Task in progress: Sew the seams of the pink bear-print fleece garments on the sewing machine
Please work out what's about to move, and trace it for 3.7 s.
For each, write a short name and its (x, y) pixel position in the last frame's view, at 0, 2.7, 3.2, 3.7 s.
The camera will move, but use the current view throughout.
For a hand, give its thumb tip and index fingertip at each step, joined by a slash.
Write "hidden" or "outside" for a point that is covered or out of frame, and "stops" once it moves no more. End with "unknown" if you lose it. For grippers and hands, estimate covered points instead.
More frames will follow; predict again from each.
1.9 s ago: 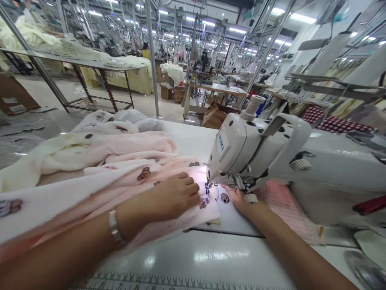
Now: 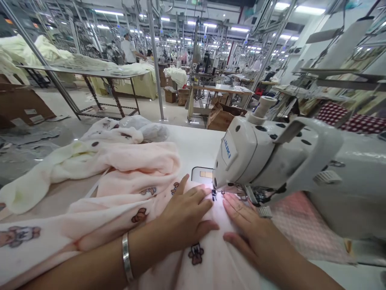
pink bear-print fleece garment: (151, 209) outside stops
right hand: (226, 233)/(223, 204) outside/(233, 280) unknown

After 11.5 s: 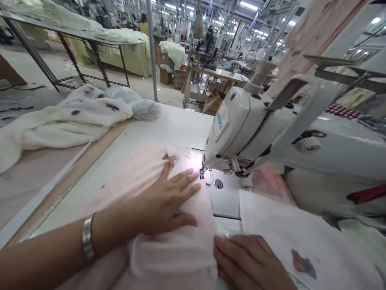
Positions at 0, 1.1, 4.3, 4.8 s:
pink bear-print fleece garment: (160, 230) (152, 240) (137, 226) (152, 226)
left hand: (198, 221)/(202, 188) (178, 169)/(183, 172) (190, 208)/(190, 198) (207, 208)/(204, 184)
right hand: (225, 263)/(216, 252) (207, 264)/(211, 257) unknown

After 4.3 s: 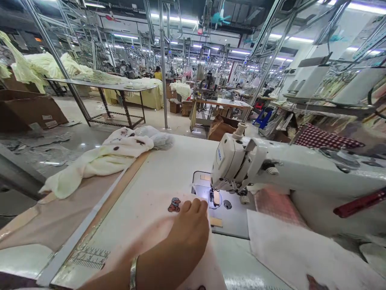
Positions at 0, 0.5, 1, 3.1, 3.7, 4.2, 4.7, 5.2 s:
pink bear-print fleece garment: (160, 242) (172, 241) (181, 243) hidden hidden (157, 239) (153, 240) (150, 245)
left hand: (203, 226)/(202, 217) (217, 225)/(214, 203) (215, 212)/(211, 207) unknown

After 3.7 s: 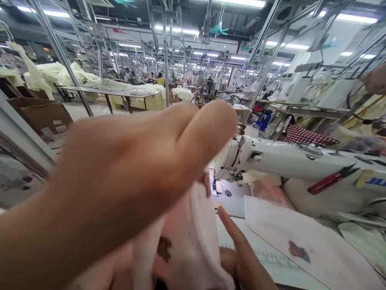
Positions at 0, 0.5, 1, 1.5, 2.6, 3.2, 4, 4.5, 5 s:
pink bear-print fleece garment: (178, 238) (174, 214) (172, 214) (169, 219) (182, 202) (183, 201) (177, 194) (167, 188) (173, 205)
left hand: (190, 150)/(194, 151) (206, 205)/(207, 204) (206, 201)/(205, 204) (206, 199)/(205, 203) (211, 193)/(214, 193) (214, 188)/(217, 191) (209, 185)/(210, 176) (209, 188)/(207, 182) (214, 227)/(218, 216)
right hand: (208, 262)/(222, 201) (224, 240)/(218, 236) (205, 237)/(206, 249) unknown

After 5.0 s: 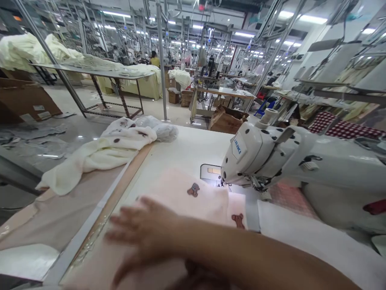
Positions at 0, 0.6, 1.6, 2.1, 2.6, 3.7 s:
pink bear-print fleece garment: (169, 222) (137, 217) (150, 197) (154, 188) (162, 236) (185, 235)
left hand: (224, 251)/(228, 234) (178, 231)/(189, 213) (221, 211)/(226, 201) (221, 200)/(219, 197) unknown
right hand: (113, 275)/(110, 227) (231, 254)/(223, 243) unknown

